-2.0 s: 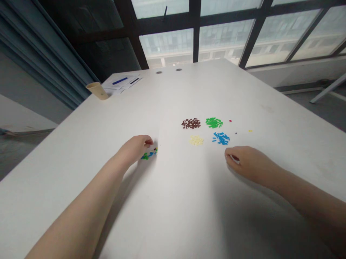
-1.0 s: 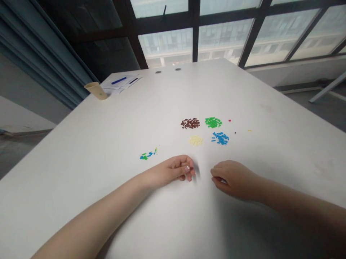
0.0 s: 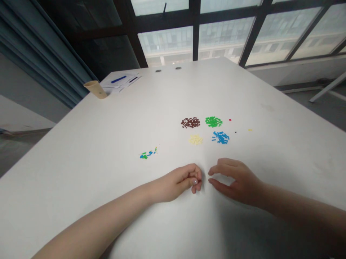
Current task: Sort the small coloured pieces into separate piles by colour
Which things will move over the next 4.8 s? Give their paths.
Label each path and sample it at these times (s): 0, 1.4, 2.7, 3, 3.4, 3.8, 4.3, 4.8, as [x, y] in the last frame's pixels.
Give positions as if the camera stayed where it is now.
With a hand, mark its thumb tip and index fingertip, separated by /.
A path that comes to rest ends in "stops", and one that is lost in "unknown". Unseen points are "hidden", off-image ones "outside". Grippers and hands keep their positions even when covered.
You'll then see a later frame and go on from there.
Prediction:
small brown piece: [198, 181] [200, 117] hidden hidden hidden hidden hidden hidden
small white piece: hidden hidden hidden [197, 176] [198, 179] [199, 182] [198, 175] [246, 108]
left hand: [201, 178]/[202, 183] [204, 177]/[204, 179] [169, 147]/[171, 148] [197, 178]/[197, 177] [198, 180]/[199, 179] [200, 181]/[200, 181] [199, 176]/[200, 177] [199, 174]/[205, 175]
right hand: [212, 180]/[211, 179] [201, 118]/[201, 117] [195, 206]/[204, 206] [196, 206]/[203, 207] [198, 202]/[205, 206] [207, 184]/[203, 184] [205, 178]/[202, 178] [246, 111]/[244, 111]

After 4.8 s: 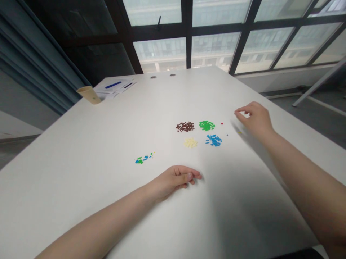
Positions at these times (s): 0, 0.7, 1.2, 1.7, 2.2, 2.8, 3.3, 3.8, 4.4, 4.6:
small white piece: [235, 112] [235, 121] hidden hidden hidden hidden hidden hidden hidden hidden
small bright yellow piece: [155, 153] [155, 153] [162, 156] [171, 160] [183, 166] [193, 179] [196, 184] [196, 184] [224, 130] [243, 129]
left hand: [194, 176]/[199, 177] [194, 173]/[199, 179] [163, 153]/[168, 152] [154, 151]/[151, 153] [182, 166]/[183, 169] [195, 180]/[195, 181] [200, 186]/[197, 187] [198, 183]/[196, 186] [195, 178]/[195, 184] [195, 178]/[194, 185]
right hand: [236, 115]/[234, 116] [239, 121]/[236, 121] [214, 173]/[218, 178] [211, 192]/[215, 196] [210, 192]/[214, 196] [205, 183]/[211, 186] [201, 185]/[196, 186] [201, 185]/[197, 185] [225, 132]/[226, 133] [242, 129]/[245, 130]

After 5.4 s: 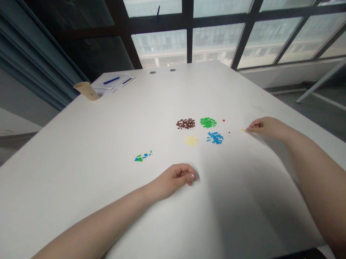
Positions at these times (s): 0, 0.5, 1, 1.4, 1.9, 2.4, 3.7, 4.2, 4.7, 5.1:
small green piece: hidden hidden hidden hidden [187, 165] [192, 170] [219, 124] [216, 124] hidden hidden
small green piece: hidden hidden hidden hidden [151, 152] [151, 152] [151, 152] [151, 152] [151, 152] [158, 155]
left hand: [196, 177]/[197, 182] [158, 154]/[161, 156] [147, 152]/[151, 152] [149, 149]/[151, 149] [187, 167]/[188, 167] [192, 173]/[193, 171] [198, 179]/[200, 180] [197, 176]/[200, 181] [176, 163]/[181, 164] [149, 149]/[151, 151]
right hand: [246, 130]/[250, 132] [208, 195]/[216, 196] [208, 192]/[215, 192] [208, 192]/[215, 193] [208, 191]/[214, 193] [202, 185]/[208, 187] [220, 123]/[220, 125] [221, 124]/[221, 128] [217, 143]/[218, 148] [189, 247]/[196, 243]

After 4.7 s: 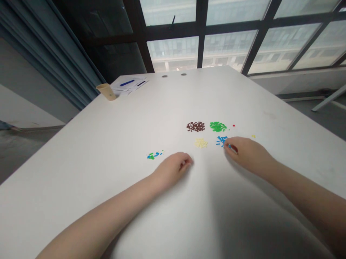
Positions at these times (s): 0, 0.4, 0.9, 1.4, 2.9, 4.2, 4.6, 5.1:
small green piece: [163, 150] [170, 154] [181, 159] [195, 165] [224, 128] hidden hidden hidden
left hand: [186, 163]/[190, 165] [160, 148]/[161, 150] [161, 150]/[162, 151] [194, 165]/[191, 160] [205, 179]/[203, 176] [188, 165]/[189, 167] [161, 150]/[161, 152] [189, 158]/[189, 159]
right hand: [227, 147]/[228, 152] [196, 246]/[203, 243] [203, 248]/[214, 244] [203, 245]/[214, 244] [229, 128]/[226, 130] [224, 132]/[225, 135] [200, 201]/[206, 206] [202, 198]/[207, 203]

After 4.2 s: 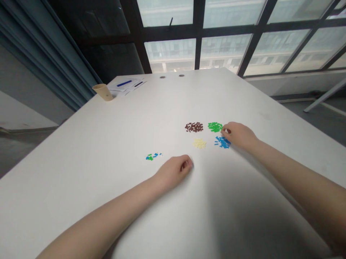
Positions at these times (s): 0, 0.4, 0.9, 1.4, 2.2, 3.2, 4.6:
small pale yellow piece: hidden hidden [191, 159] [201, 172] [203, 176] [204, 146] hidden
left hand: [187, 165]/[189, 167] [160, 151]/[160, 153] [189, 158]/[188, 159] [201, 173]/[199, 173] [204, 177]/[202, 178] [206, 183]/[204, 181] [155, 152]/[157, 153]
right hand: [223, 133]/[223, 135] [200, 201]/[206, 206] [202, 198]/[207, 203] [203, 198]/[207, 203] [208, 180]/[206, 178] [208, 148]/[204, 149] [207, 191]/[211, 196]

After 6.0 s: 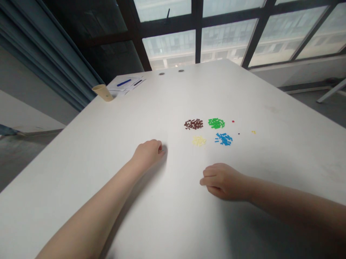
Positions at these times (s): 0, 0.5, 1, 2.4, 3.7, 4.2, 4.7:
small pale yellow piece: hidden hidden hidden [200, 170] [203, 145] hidden hidden
left hand: [162, 152]/[159, 154] [158, 153]/[161, 154] [161, 150]/[164, 151] [199, 171]/[198, 172] [199, 178]/[198, 180] [159, 151]/[159, 152] [176, 152]/[178, 152]
right hand: [209, 184]/[211, 190] [209, 184]/[211, 190] [209, 185]/[211, 190] [205, 170]/[203, 172] [205, 146]/[206, 148] [197, 172]/[203, 178] [196, 179]/[204, 184]

